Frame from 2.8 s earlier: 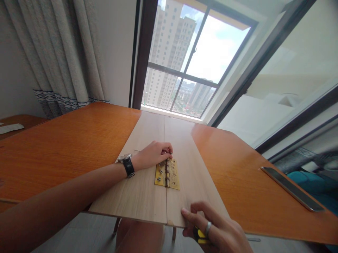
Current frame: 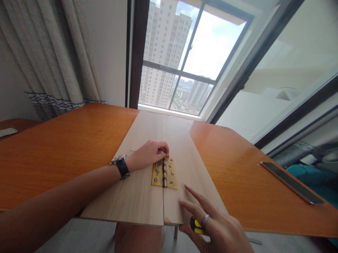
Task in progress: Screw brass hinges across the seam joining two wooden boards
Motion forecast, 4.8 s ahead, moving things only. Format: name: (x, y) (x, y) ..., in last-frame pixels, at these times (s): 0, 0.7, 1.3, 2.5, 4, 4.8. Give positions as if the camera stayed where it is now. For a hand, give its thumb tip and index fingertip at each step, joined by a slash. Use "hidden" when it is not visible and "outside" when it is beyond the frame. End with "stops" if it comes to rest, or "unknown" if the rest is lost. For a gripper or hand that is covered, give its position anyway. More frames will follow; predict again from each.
yellow and black screwdriver: (200, 226) (201, 238) (237, 241) (308, 195) (211, 143) (201, 151)
left hand: (168, 156)/(168, 157) (168, 155)/(168, 157) (168, 156)/(168, 157) (171, 157)/(170, 157) (176, 181)/(176, 180) (176, 185)/(171, 184)
right hand: (189, 221)/(181, 204) (190, 225)/(183, 204) (213, 228)/(205, 203) (260, 177)/(248, 168) (232, 120)/(214, 135) (221, 125)/(200, 138)

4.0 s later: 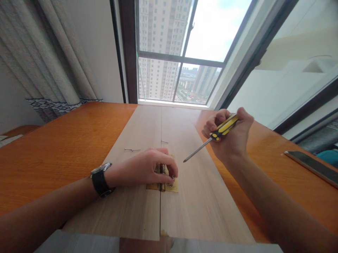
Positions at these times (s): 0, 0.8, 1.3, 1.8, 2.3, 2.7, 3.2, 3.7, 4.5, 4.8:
yellow and black screwdriver: (218, 134) (203, 146) (202, 147) (209, 149) (211, 151) (191, 145) (180, 140) (177, 141) (183, 141) (187, 142)
left hand: (175, 183)/(175, 182) (175, 188)/(170, 187) (174, 188)/(170, 189) (174, 187)/(169, 187) (174, 187)/(169, 188) (174, 186)/(168, 187) (174, 186)/(166, 186) (176, 188)/(166, 189) (176, 187)/(169, 192) (176, 186)/(169, 192)
right hand: (247, 100)/(222, 124) (230, 108)/(202, 130) (225, 110)/(201, 128) (234, 111)/(206, 128) (247, 117)/(212, 119) (207, 125)/(194, 108) (194, 121)/(182, 110) (190, 128)/(177, 99) (197, 128)/(171, 120) (198, 131)/(172, 129)

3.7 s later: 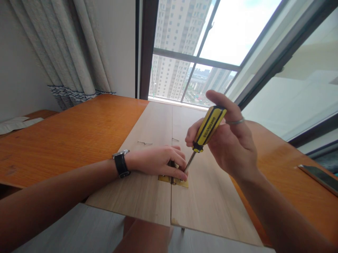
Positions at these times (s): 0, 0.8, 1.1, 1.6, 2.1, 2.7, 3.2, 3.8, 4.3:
yellow and black screwdriver: (203, 136) (210, 137) (211, 139) (217, 143) (213, 139) (213, 141) (211, 141) stops
left hand: (189, 182)/(178, 182) (189, 182)/(180, 185) (188, 181)/(181, 186) (189, 182)/(186, 186) (189, 182)/(181, 187) (188, 182)/(182, 186) (188, 182)/(180, 187) (188, 181)/(182, 186) (188, 180)/(183, 186)
right hand: (222, 124)/(207, 97) (227, 125)/(198, 116) (225, 130)/(197, 125) (236, 150)/(210, 139) (228, 132)/(200, 129) (229, 140)/(203, 134) (228, 135)/(200, 147) (233, 135)/(198, 139) (221, 138)/(198, 146)

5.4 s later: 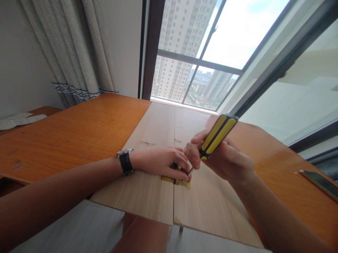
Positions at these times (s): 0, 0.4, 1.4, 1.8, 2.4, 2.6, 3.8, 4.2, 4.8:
left hand: (191, 182)/(186, 186) (190, 181)/(186, 186) (191, 181)/(182, 185) (191, 182)/(182, 185) (192, 182)/(184, 186) (192, 184)/(185, 185) (192, 182)/(180, 182) stops
right hand: (223, 145)/(195, 144) (223, 149)/(199, 149) (220, 149)/(197, 150) (222, 151)/(196, 151) (221, 148)/(195, 149) (229, 159)/(198, 154) (224, 139)/(199, 139) (220, 143)/(204, 137) (223, 141)/(202, 141)

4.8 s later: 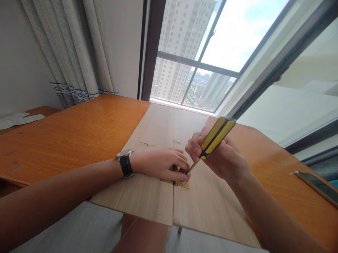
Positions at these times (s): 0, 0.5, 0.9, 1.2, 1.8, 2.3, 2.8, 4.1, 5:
yellow and black screwdriver: (212, 143) (211, 141) (212, 143) (208, 141) (206, 141) (205, 139) (209, 141) (210, 142) (207, 141)
right hand: (222, 143)/(201, 143) (221, 141)/(198, 138) (218, 146)/(200, 144) (216, 143)/(198, 142) (212, 146)/(196, 146) (208, 143)/(195, 142) (211, 149)/(199, 142) (219, 142)/(199, 142) (213, 143)/(197, 143)

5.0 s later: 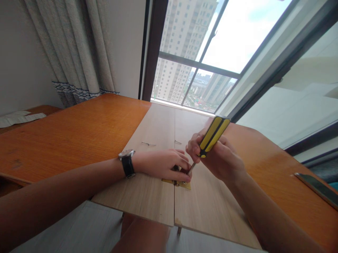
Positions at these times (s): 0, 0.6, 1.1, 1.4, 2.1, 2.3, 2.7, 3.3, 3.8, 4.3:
yellow and black screwdriver: (210, 142) (209, 141) (209, 140) (208, 140) (200, 140) (200, 139) (204, 142) (203, 139) (206, 141) (211, 145)
left hand: (192, 183)/(181, 185) (192, 183)/(180, 183) (193, 183)/(180, 183) (192, 184)/(181, 183) (192, 182)/(188, 185) (191, 182)/(185, 185) (192, 184)/(186, 185) (192, 183)/(182, 184) stops
right hand: (216, 144)/(199, 143) (216, 141)/(197, 144) (215, 141)/(198, 144) (212, 139)/(197, 143) (200, 150)/(187, 152) (199, 152)/(187, 153) (207, 153)/(191, 154) (208, 144)/(189, 145) (212, 146)/(194, 142) (214, 153)/(198, 151)

